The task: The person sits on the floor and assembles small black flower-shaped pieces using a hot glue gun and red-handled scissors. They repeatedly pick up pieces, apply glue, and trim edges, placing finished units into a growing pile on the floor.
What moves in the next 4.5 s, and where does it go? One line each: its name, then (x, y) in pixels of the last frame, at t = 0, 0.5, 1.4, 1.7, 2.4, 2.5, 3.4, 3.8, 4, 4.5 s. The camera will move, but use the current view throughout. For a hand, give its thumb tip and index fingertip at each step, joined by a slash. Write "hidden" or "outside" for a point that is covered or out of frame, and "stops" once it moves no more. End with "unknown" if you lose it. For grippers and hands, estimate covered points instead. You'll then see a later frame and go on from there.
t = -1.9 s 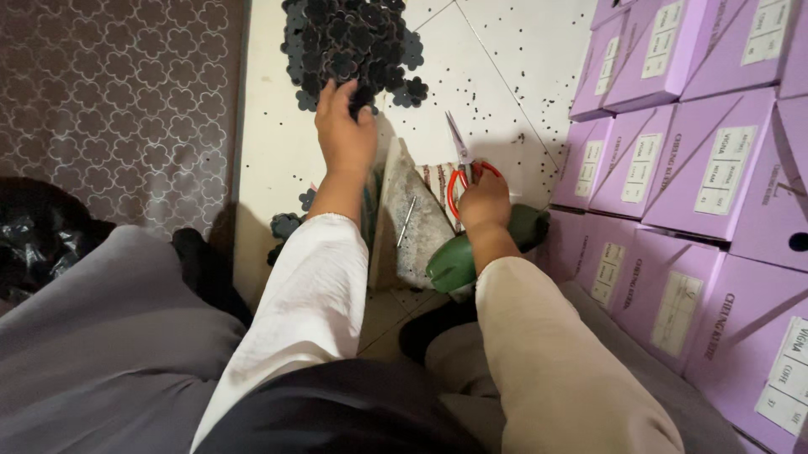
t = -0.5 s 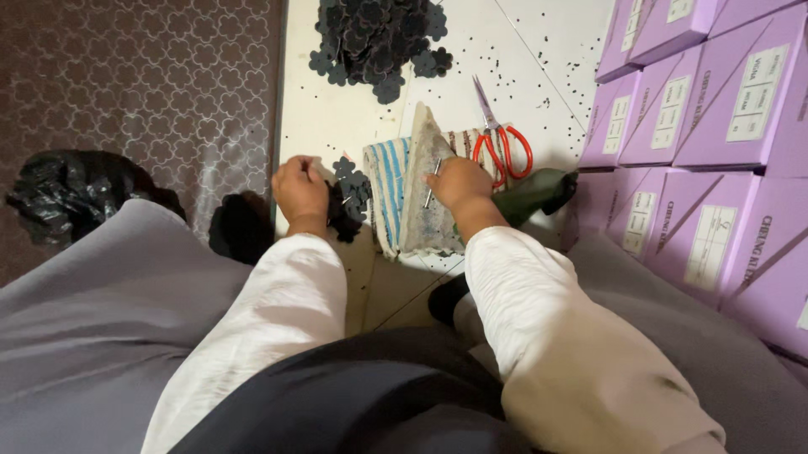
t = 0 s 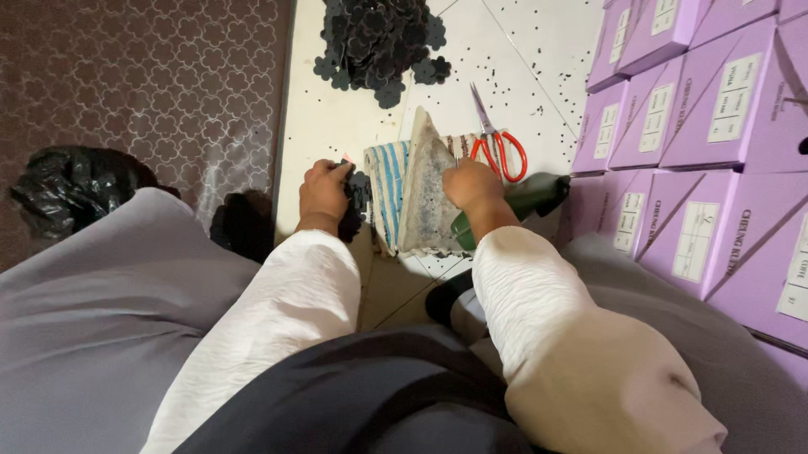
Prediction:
thin metal hole punch: (457, 164) (450, 156) (436, 141) (442, 132) hidden hidden (449, 157) (449, 162) (468, 157) (466, 142)
black flower-shaped piece: (346, 169) (343, 167) (399, 143) (415, 137) (423, 153) (435, 155) (426, 163) (433, 170) stops
left hand: (341, 182)/(350, 165) (346, 179)/(333, 163) (390, 138)/(398, 146) (401, 154)/(409, 143) (424, 158)/(425, 146) (432, 158)/(434, 148) (397, 155)/(380, 140) (422, 170)/(399, 142) (428, 173)/(407, 135) (434, 169)/(432, 159)
right hand: (452, 172)/(460, 173) (449, 181)/(456, 179) (418, 149)/(424, 146) (424, 141)/(428, 141) (430, 136)/(433, 148) (446, 124)/(442, 143) (434, 163)/(436, 162) (460, 147)/(466, 147) (472, 157)/(476, 137) (470, 148)/(477, 143)

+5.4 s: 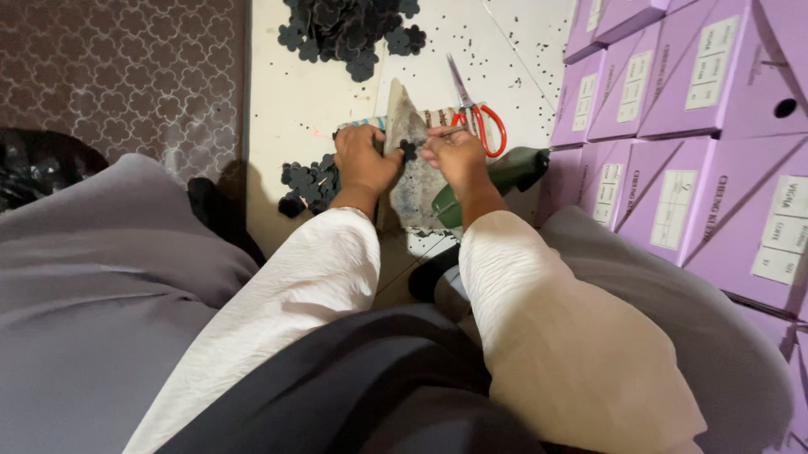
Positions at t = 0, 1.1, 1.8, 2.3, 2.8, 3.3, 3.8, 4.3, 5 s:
thin metal hole punch: (444, 134) (430, 147) (433, 146) (429, 146) (423, 147) stops
green plastic shoe last: (497, 178) (497, 178) (497, 178) (497, 178) (497, 178) (497, 178) (497, 178) (497, 178) (499, 146)
left hand: (398, 155)/(380, 142) (404, 158)/(382, 144) (402, 159)/(380, 145) (392, 160)/(380, 148) (414, 151)/(409, 132) (411, 147)/(406, 127) (415, 155)/(414, 136) (420, 149)/(414, 146) (423, 147)/(419, 142)
right hand: (430, 141)/(429, 134) (420, 153)/(415, 148) (425, 147)/(418, 145) (419, 148)/(415, 144) (413, 149)/(416, 144) (416, 141)/(419, 133) (416, 146)/(422, 145) (475, 149)/(529, 137) (467, 142)/(482, 141)

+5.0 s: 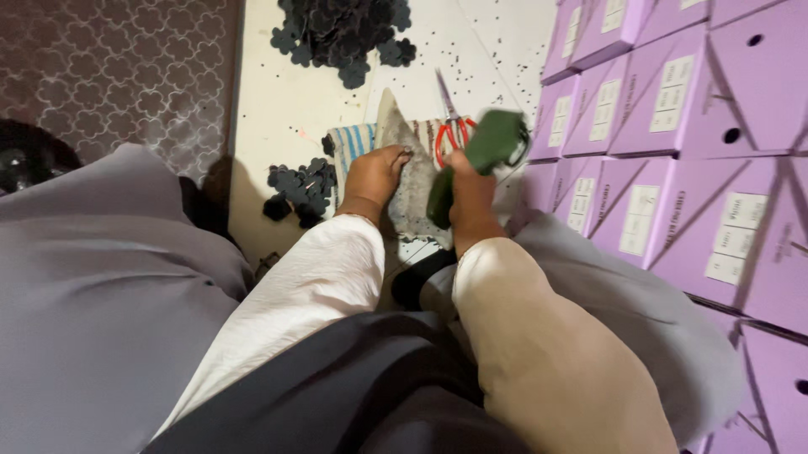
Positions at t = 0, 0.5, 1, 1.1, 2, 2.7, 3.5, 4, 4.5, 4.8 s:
thin metal hole punch: (405, 154) (410, 148) (411, 147) (411, 147) (414, 148) (410, 148) (410, 150) (413, 147) (412, 139) (410, 145)
green plastic shoe last: (480, 159) (458, 105) (445, 108) (419, 145) (450, 99) (486, 205) (475, 204) stops
black flower-shaped piece: hidden hidden hidden hidden hidden hidden (398, 154) (398, 147) (399, 128) (402, 132)
left hand: (407, 156)/(404, 151) (412, 151)/(409, 146) (409, 150)/(408, 149) (408, 149)/(408, 150) (410, 149)/(410, 146) (412, 153)/(408, 150) (392, 164)/(391, 144) (392, 158)/(386, 144) (396, 133)/(390, 127) (396, 136)/(390, 132)
right hand: (449, 153)/(462, 154) (423, 155)/(473, 124) (423, 164)/(475, 122) (407, 194)/(435, 152) (415, 154)/(477, 121) (477, 178)/(468, 187) (411, 151)/(414, 140) (417, 151)/(417, 147) (418, 140)/(417, 135) (414, 153)/(421, 151)

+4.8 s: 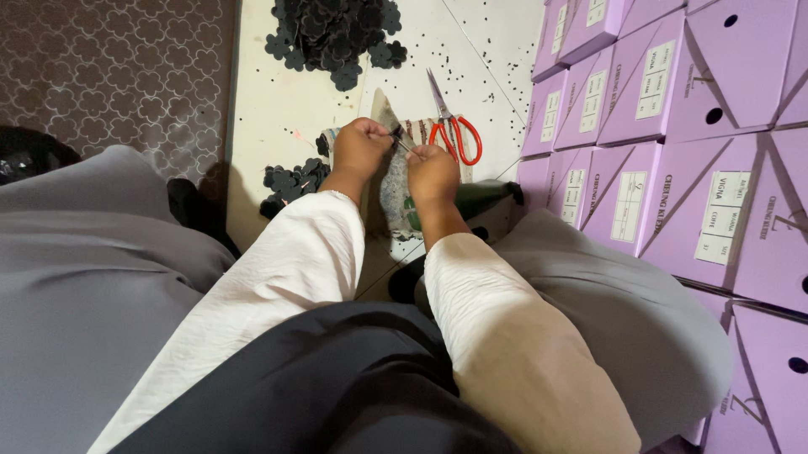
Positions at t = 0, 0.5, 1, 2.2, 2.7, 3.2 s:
thin metal hole punch: (405, 146) (404, 136) (402, 138) (406, 134) (395, 127) (419, 117)
black flower-shaped piece: (396, 134) (391, 124) (394, 124) (400, 126) (381, 112) (373, 104)
left hand: (391, 138)/(385, 135) (393, 130)/(385, 123) (390, 127)/(386, 123) (395, 132)/(390, 117) (377, 119)/(366, 105) (371, 112)/(362, 94)
right hand: (409, 154)/(416, 152) (410, 146)/(415, 147) (406, 144)/(411, 147) (403, 137)/(406, 139) (399, 134)/(388, 151) (411, 135)/(402, 131)

